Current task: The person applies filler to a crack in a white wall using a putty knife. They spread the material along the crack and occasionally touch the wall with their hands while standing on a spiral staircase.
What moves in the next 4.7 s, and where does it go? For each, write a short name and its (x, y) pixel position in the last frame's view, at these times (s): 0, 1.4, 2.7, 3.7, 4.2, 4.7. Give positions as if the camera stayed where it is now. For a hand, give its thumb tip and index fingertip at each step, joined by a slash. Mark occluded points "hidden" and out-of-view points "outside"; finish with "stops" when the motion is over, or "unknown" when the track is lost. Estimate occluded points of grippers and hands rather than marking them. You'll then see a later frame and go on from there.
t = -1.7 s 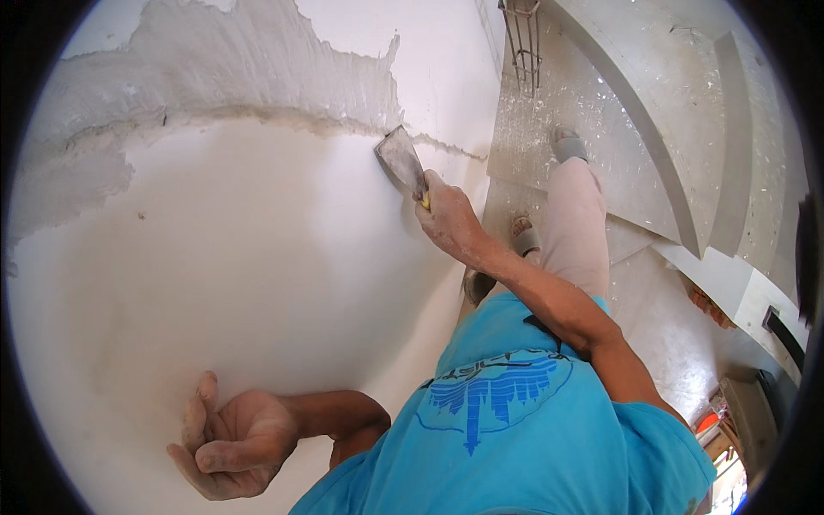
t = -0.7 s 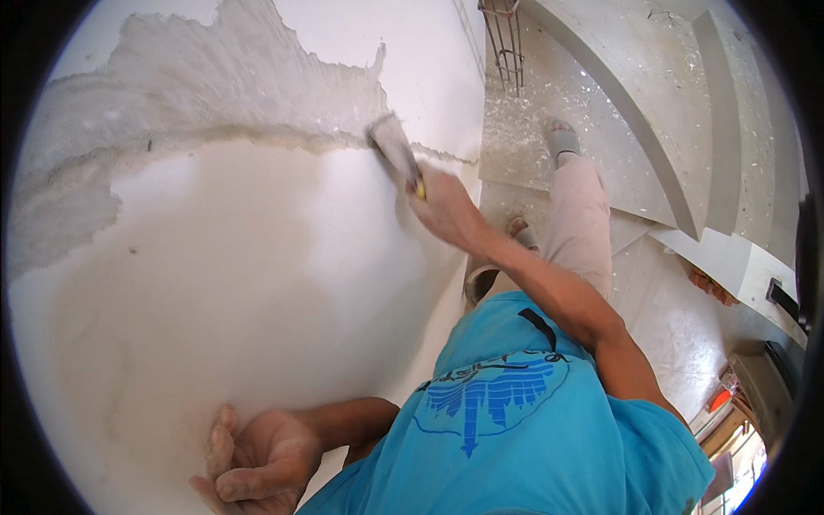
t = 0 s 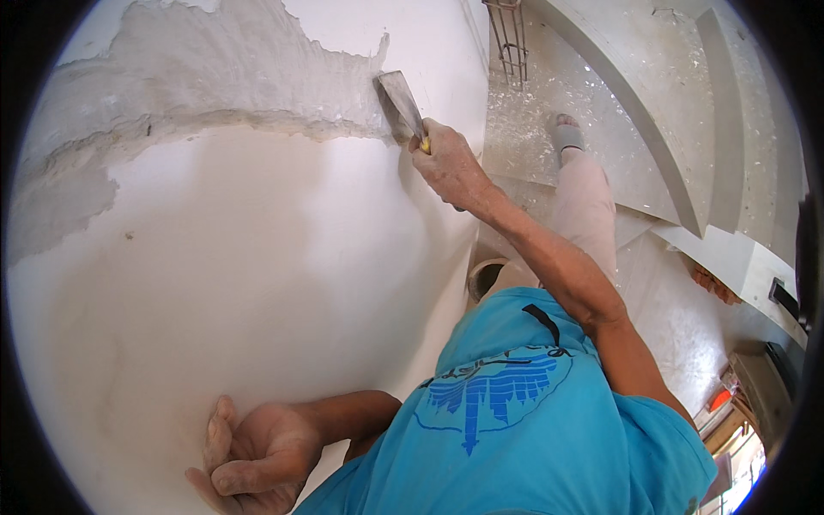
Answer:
putty knife with yellow and black handle: (411, 117) (406, 162) (407, 135) (405, 149) (448, 126) (417, 173)
right hand: (417, 164)/(421, 160) (421, 183)/(422, 178) (420, 172)/(422, 170) (425, 181)/(426, 174) (450, 160)/(452, 155) (424, 200)/(428, 201)

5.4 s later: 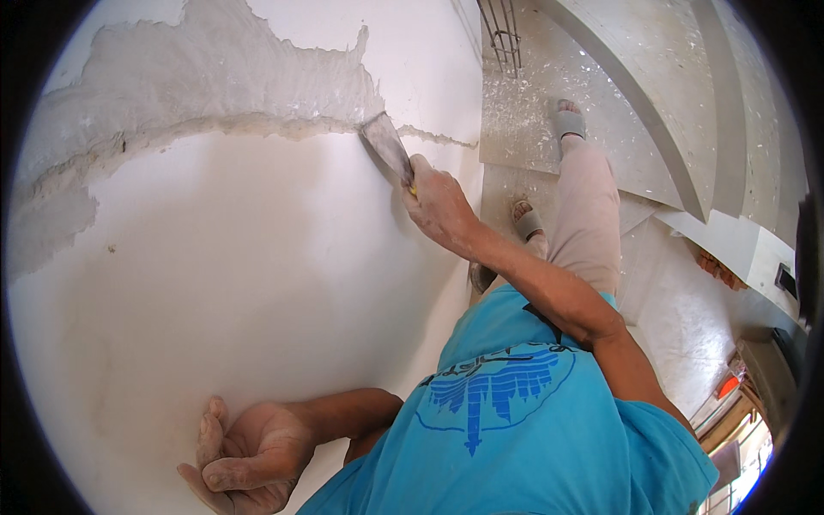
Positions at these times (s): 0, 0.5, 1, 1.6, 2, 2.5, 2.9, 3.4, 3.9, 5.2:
putty knife with yellow and black handle: (398, 161) (402, 121) (416, 143) (409, 145) (405, 143) (411, 118) (414, 137) (411, 114) (410, 138) (400, 126)
left hand: (203, 485)/(172, 452) (205, 495)/(174, 469) (208, 489)/(177, 463) (213, 494)/(180, 466) (210, 493)/(178, 458) (214, 491)/(183, 454) (211, 489)/(178, 457) (224, 468)/(199, 435) (220, 455)/(192, 430) (407, 139)/(407, 158)
right hand: (404, 179)/(416, 175) (415, 159)/(424, 150) (434, 170)/(426, 122) (429, 176)/(406, 115) (426, 174)/(408, 113) (433, 151)/(412, 92) (435, 169)/(409, 111) (426, 143)/(409, 82) (432, 164)/(410, 102) (412, 156)/(403, 110)

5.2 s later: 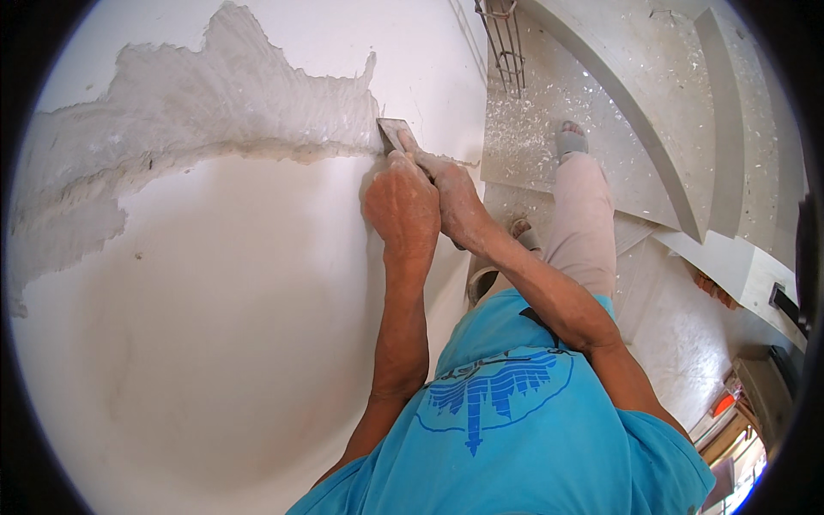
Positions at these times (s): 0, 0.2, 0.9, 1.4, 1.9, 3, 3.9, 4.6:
putty knife with yellow and black handle: (403, 147) (403, 136) (402, 138) (405, 138) (400, 126) (392, 160) (411, 146) (398, 176)
left hand: (409, 160)/(409, 177) (408, 150)/(407, 168) (408, 149)/(407, 166) (412, 149)/(411, 166) (405, 136)/(404, 153) (403, 165)/(402, 191) (407, 163)/(407, 180) (401, 180)/(400, 204)
right hand: (413, 176)/(406, 131) (411, 171)/(407, 125) (409, 160)/(407, 119) (416, 162)/(410, 119) (409, 148)/(407, 102) (412, 192)/(403, 142) (423, 178)/(415, 123) (406, 208)/(416, 199)

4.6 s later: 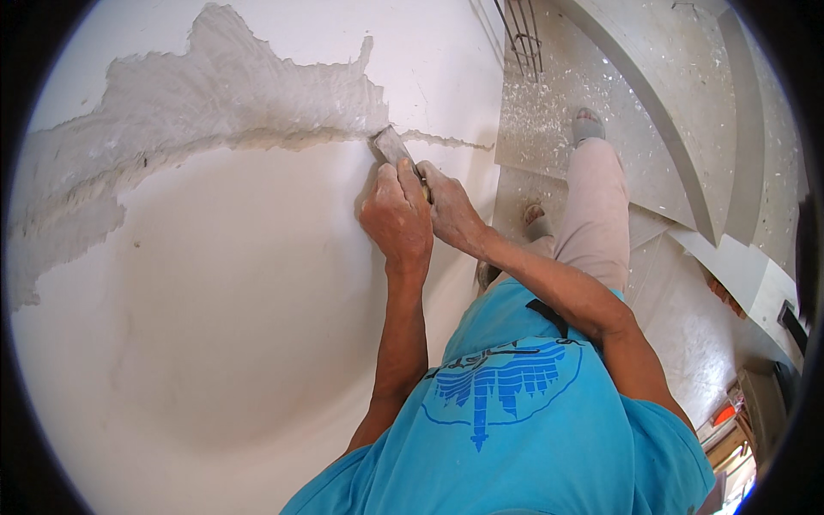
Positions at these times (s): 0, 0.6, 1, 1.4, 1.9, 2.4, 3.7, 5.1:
right hand: (411, 191)/(422, 182) (405, 192)/(419, 175) (418, 188)/(430, 177) (401, 204)/(412, 193) (392, 209)/(401, 199) (397, 197)/(406, 186) (411, 186)/(421, 172) (407, 191)/(413, 178)

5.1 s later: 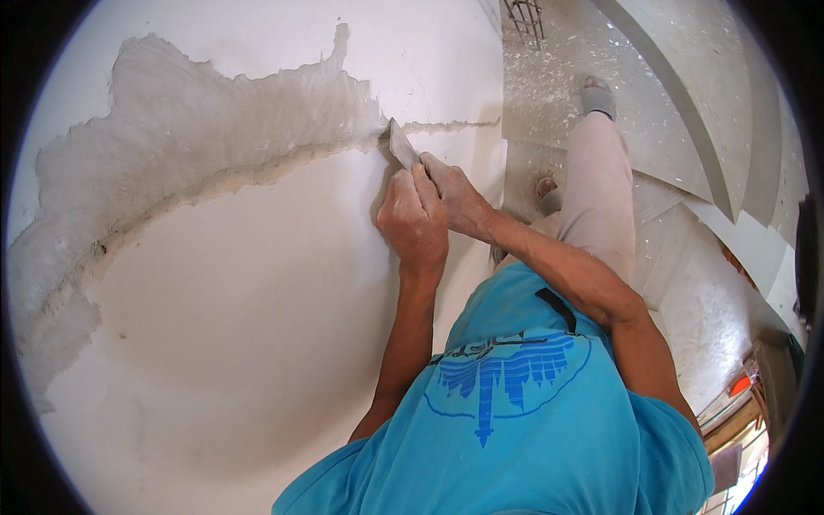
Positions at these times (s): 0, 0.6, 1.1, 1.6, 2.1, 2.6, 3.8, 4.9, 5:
left hand: (417, 166)/(419, 193) (414, 172)/(414, 200) (405, 161)/(408, 191) (410, 166)/(412, 192) (411, 155)/(411, 182) (415, 160)/(417, 185) (261, 482)/(244, 447) (276, 478)/(249, 448) (276, 478)/(249, 448)
right hand: (413, 188)/(418, 171) (415, 189)/(423, 173) (415, 181)/(421, 161) (431, 190)/(431, 161) (441, 197)/(432, 137) (437, 195)/(424, 138) (438, 212)/(408, 143) (435, 223)/(414, 152) (437, 219)/(414, 148)

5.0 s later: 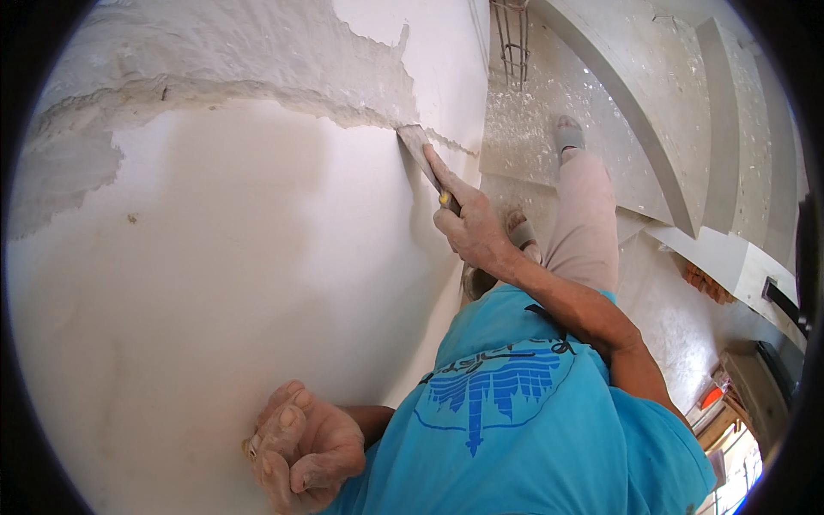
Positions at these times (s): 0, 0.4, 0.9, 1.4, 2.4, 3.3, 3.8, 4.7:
putty knife with yellow and black handle: (427, 169) (435, 152) (456, 167) (432, 161) (427, 157) (443, 154) (463, 162) (444, 152)
left hand: (296, 485)/(258, 444) (297, 486)/(267, 443) (296, 489)/(269, 441) (285, 491)/(257, 446) (278, 452)/(252, 417) (281, 445)/(256, 411) (292, 452)/(263, 416) (290, 454)/(262, 418)
right hand: (449, 216)/(434, 149) (452, 201)/(439, 134) (473, 212)/(454, 150) (451, 199)/(437, 137) (450, 208)/(434, 145) (446, 185)/(445, 183) (455, 188)/(455, 193) (448, 177)/(449, 179)

